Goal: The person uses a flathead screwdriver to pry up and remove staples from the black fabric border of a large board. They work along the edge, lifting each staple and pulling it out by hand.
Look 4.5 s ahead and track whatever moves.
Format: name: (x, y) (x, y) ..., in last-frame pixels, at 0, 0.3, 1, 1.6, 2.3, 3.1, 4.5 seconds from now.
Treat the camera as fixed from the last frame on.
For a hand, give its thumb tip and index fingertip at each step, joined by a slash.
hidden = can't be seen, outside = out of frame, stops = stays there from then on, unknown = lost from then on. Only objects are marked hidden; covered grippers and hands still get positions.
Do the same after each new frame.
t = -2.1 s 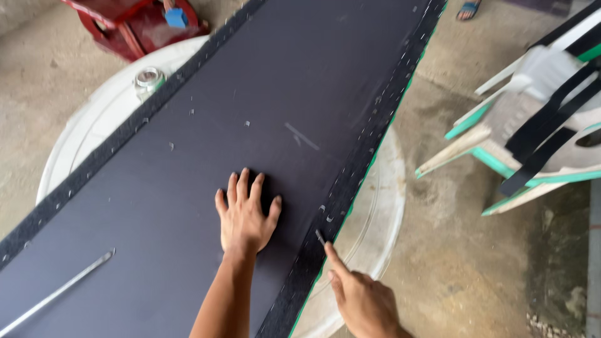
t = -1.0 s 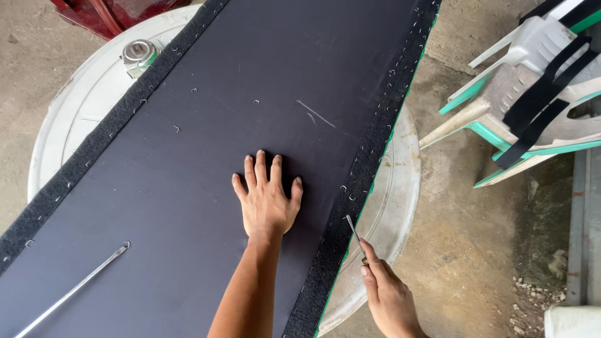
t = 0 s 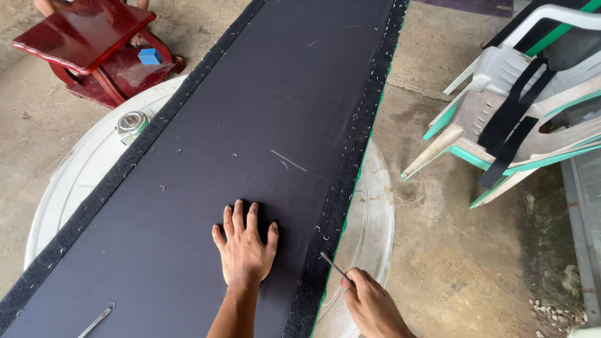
small flathead screwdriver with yellow and black handle: (342, 273) (360, 259) (349, 262) (346, 260) (350, 259) (357, 284) (330, 271)
right hand: (347, 286)/(347, 285) (360, 284)/(363, 244) (361, 294)/(353, 260) (380, 294)/(354, 261) (384, 285)/(357, 256) (356, 295)/(358, 280) (346, 290)/(338, 272)

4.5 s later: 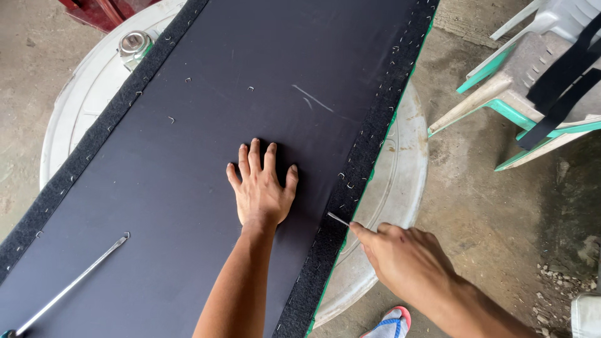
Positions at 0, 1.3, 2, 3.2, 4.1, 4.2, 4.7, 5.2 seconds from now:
small flathead screwdriver with yellow and black handle: (347, 224) (344, 222) (341, 220) (375, 225) (359, 240) (359, 242) (361, 247) (355, 241)
right hand: (364, 246)/(355, 225) (369, 250)/(350, 216) (353, 249)/(349, 220) (389, 256)/(383, 226) (381, 277)/(371, 245) (384, 289)/(374, 250) (372, 282)/(369, 248) (368, 273)/(366, 242)

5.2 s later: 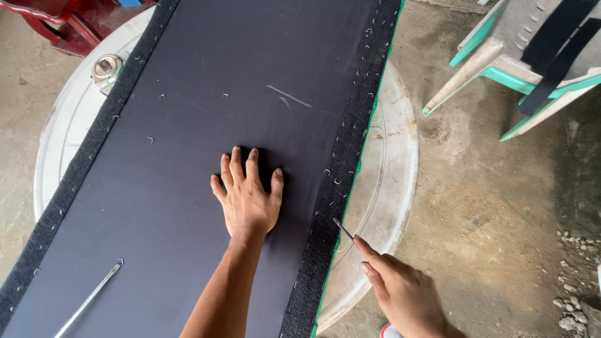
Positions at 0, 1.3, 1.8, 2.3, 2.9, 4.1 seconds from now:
small flathead screwdriver with yellow and black handle: (351, 237) (328, 242) hidden hidden (327, 228) (356, 252)
left hand: (277, 169)/(251, 149) (274, 164)/(249, 143) (298, 173)/(272, 142) (293, 170)/(270, 149) (279, 156)/(255, 137) (283, 156)/(258, 137)
right hand: (366, 268)/(362, 236) (357, 280)/(342, 243) (306, 265)/(292, 230) unknown

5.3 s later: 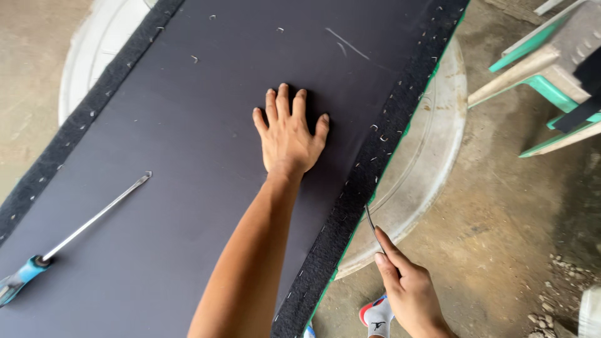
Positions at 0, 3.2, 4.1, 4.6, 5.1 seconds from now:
small flathead screwdriver with yellow and black handle: (375, 231) hidden (361, 220) (351, 214) (358, 218)
left hand: (323, 114)/(298, 88) (327, 130)/(305, 92) (315, 116)/(291, 90) stops
right hand: (376, 256)/(378, 227) (311, 139)/(287, 111) (379, 263)/(372, 227) (375, 248)/(368, 220) (368, 249)/(364, 219)

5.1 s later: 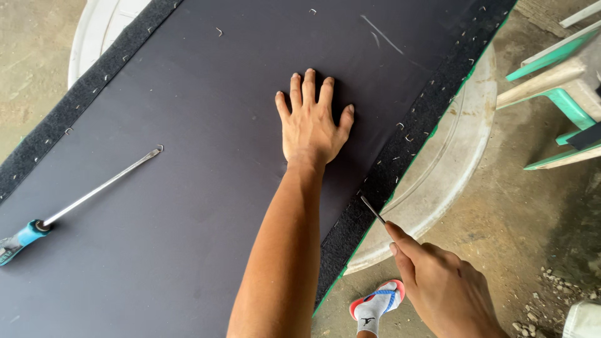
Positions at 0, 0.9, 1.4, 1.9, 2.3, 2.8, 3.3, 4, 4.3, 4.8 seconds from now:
small flathead screwdriver with yellow and black handle: (382, 220) (381, 216) (382, 225) (384, 238) (374, 229) (374, 229) (384, 227) (366, 222) (365, 219) (369, 228)
right hand: (390, 252)/(387, 221) (394, 248)/(390, 218) (391, 257)/(389, 228) (398, 275)/(393, 240) (385, 271)/(383, 233) (386, 268)/(384, 232) (385, 261)/(387, 234) (380, 274)/(376, 222) (377, 272)/(374, 223) (377, 273)/(378, 227)

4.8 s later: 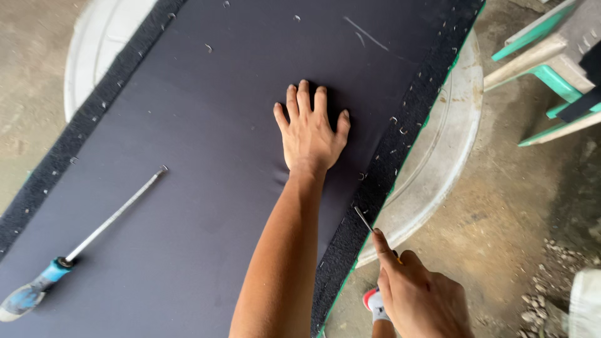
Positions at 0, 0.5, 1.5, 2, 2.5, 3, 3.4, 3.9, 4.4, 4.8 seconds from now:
small flathead screwdriver with yellow and black handle: (371, 229) (368, 223) (362, 224) (385, 235) (389, 257) (389, 258) (390, 258) (392, 259) (386, 253) (382, 251)
right hand: (383, 272)/(379, 227) (396, 267)/(381, 226) (374, 269)/(371, 221) (382, 266)/(388, 236) (395, 291)/(395, 257) (398, 295)/(396, 257) (399, 296)/(397, 257) (401, 299)/(397, 258) (403, 298)/(394, 253) (397, 289)/(393, 254)

